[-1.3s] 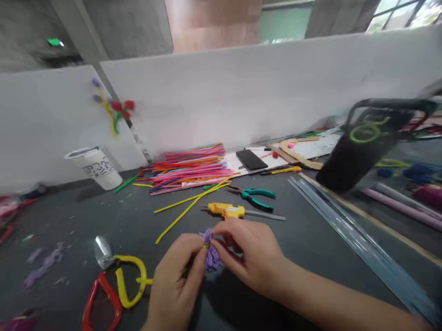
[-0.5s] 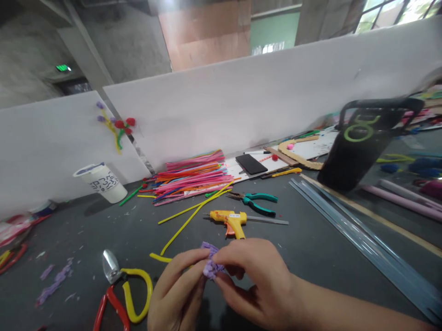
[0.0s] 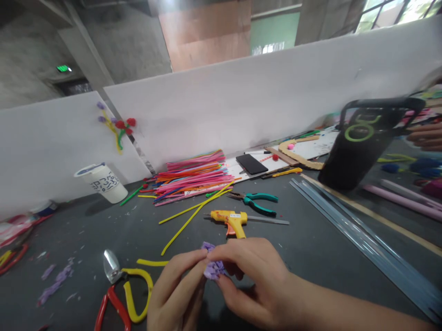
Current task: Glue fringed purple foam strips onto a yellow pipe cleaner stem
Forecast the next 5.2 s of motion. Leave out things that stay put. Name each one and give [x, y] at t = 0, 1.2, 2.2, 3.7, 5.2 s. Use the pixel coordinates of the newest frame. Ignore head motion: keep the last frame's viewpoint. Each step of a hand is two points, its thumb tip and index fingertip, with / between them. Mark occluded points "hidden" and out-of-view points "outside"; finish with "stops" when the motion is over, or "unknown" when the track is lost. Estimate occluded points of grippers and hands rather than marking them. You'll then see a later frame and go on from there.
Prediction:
left hand: [198, 282]/[212, 266] [203, 278]/[215, 275] [204, 276]/[215, 277] [210, 273]/[212, 268] [210, 276]/[214, 275]
right hand: [223, 276]/[209, 267] [222, 286]/[212, 278] [221, 282]/[213, 276] [222, 278]/[213, 278] [219, 276]/[210, 276]

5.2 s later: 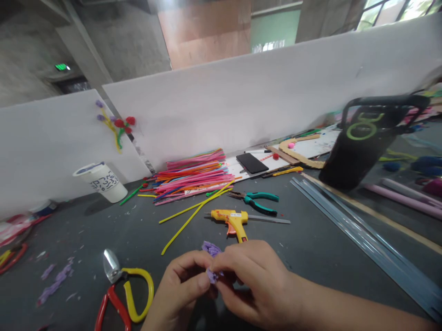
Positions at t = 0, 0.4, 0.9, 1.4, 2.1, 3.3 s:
yellow pipe cleaner stem with purple flower head: [211, 276] [211, 276] [211, 282] [212, 287] [213, 286] [177, 249]
left hand: [211, 276]/[215, 275] [213, 277]/[217, 276] [211, 283]/[216, 281] [211, 288]/[216, 287] [212, 287]/[214, 284] [180, 252]/[179, 253]
right hand: [221, 276]/[211, 276] [220, 278]/[213, 278] [221, 281]/[208, 279] [226, 284]/[207, 289] [224, 287]/[200, 288] [229, 233]/[237, 235]

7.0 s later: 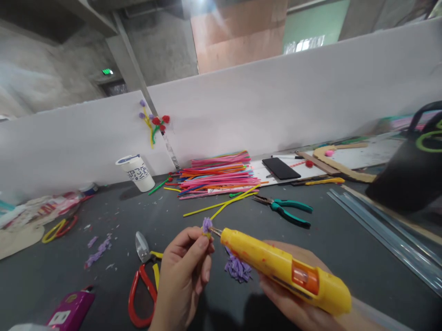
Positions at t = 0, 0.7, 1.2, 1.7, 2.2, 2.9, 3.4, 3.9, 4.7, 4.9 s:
yellow pipe cleaner stem with purple flower head: [207, 232] [207, 231] [207, 231] [207, 231] [207, 231] [207, 230] [205, 229] [200, 225] [208, 233] [210, 233]
yellow hot glue gun: [283, 268] [282, 269] [281, 269] [281, 270] [280, 271] [275, 268] [269, 264] [262, 223] stops
left hand: [209, 235]/[207, 243] [208, 235]/[206, 244] [207, 234]/[206, 244] [208, 233]/[207, 243] [208, 233]/[207, 243] [207, 234]/[207, 245] [207, 233]/[207, 243] [202, 226]/[203, 236] [211, 229]/[211, 240] [213, 230]/[212, 241]

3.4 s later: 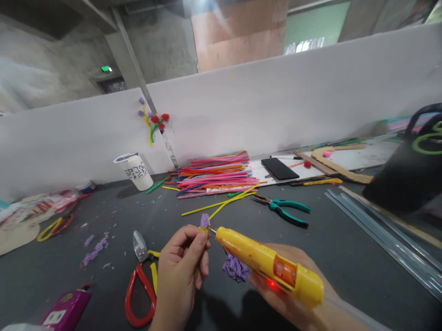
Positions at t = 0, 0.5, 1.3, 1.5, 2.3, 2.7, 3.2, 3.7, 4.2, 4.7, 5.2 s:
yellow pipe cleaner stem with purple flower head: [204, 228] [199, 224] [206, 232] [209, 232] [210, 233] [218, 237] [237, 253] [238, 255] [238, 253] [240, 253] [243, 252]
yellow hot glue gun: [268, 263] [261, 223] stops
left hand: [206, 232]/[206, 242] [201, 225]/[202, 235] [210, 227]/[210, 239] [212, 229]/[211, 240] [214, 230]/[213, 240] [221, 234]/[221, 248] [241, 251]/[236, 267] [241, 254]/[236, 269] [241, 254]/[236, 268] [242, 256]/[241, 267] [240, 258]/[247, 261]
right hand: [249, 268]/[261, 292] [258, 244]/[248, 235] [250, 259]/[249, 261] [245, 264]/[247, 272] [245, 272]/[241, 275] [246, 244]/[236, 248] [250, 247]/[251, 253] [248, 250]/[248, 254] [247, 250]/[249, 248] [248, 251]/[247, 251] [250, 258]/[246, 242]

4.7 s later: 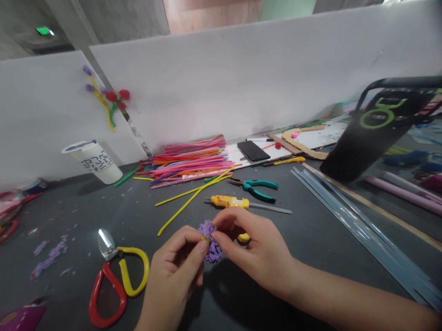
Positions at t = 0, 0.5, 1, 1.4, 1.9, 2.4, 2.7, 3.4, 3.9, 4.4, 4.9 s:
yellow pipe cleaner stem with purple flower head: [206, 237] [207, 236] [209, 257] [210, 251] [209, 247] [210, 250] [212, 263] [212, 278] stops
left hand: [209, 240]/[208, 250] [206, 242]/[212, 244] [207, 256]/[215, 257] [210, 252]/[214, 255] [211, 250]/[215, 252] [209, 254]/[215, 257] [211, 267]/[217, 269] [206, 282]/[216, 276] [209, 275]/[215, 274] stops
right hand: [214, 234]/[212, 234] [214, 241]/[210, 225] [214, 259]/[205, 262] [216, 258]/[206, 257] [212, 251]/[205, 251] [211, 254]/[204, 251] [211, 270]/[202, 269] [213, 276]/[202, 285] [215, 275]/[204, 287] [217, 274]/[208, 286] [216, 274]/[209, 287]

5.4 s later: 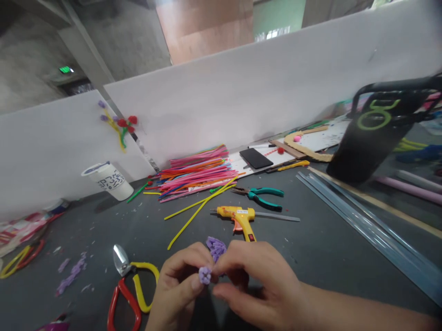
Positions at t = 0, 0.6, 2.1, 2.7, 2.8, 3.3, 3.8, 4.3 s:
yellow pipe cleaner stem with purple flower head: [205, 275] [210, 281] [213, 264] [169, 247] [167, 246] [174, 251] [186, 265] [187, 266]
yellow hot glue gun: [239, 216] [239, 216] [239, 216] [237, 220] [234, 218] [230, 195] [247, 197] [238, 234]
left hand: [206, 277]/[209, 277] [210, 282]/[213, 280] [213, 269]/[216, 269] [169, 233]/[183, 240] [167, 232]/[182, 235] [177, 232]/[185, 235] [188, 237]/[199, 246] [180, 235]/[189, 235]
right hand: [215, 285]/[214, 281] [221, 288]/[216, 286] [222, 271]/[219, 273] [235, 229]/[253, 239] [233, 226]/[251, 236] [228, 208]/[227, 215] [231, 220]/[233, 216] [219, 257]/[216, 254]

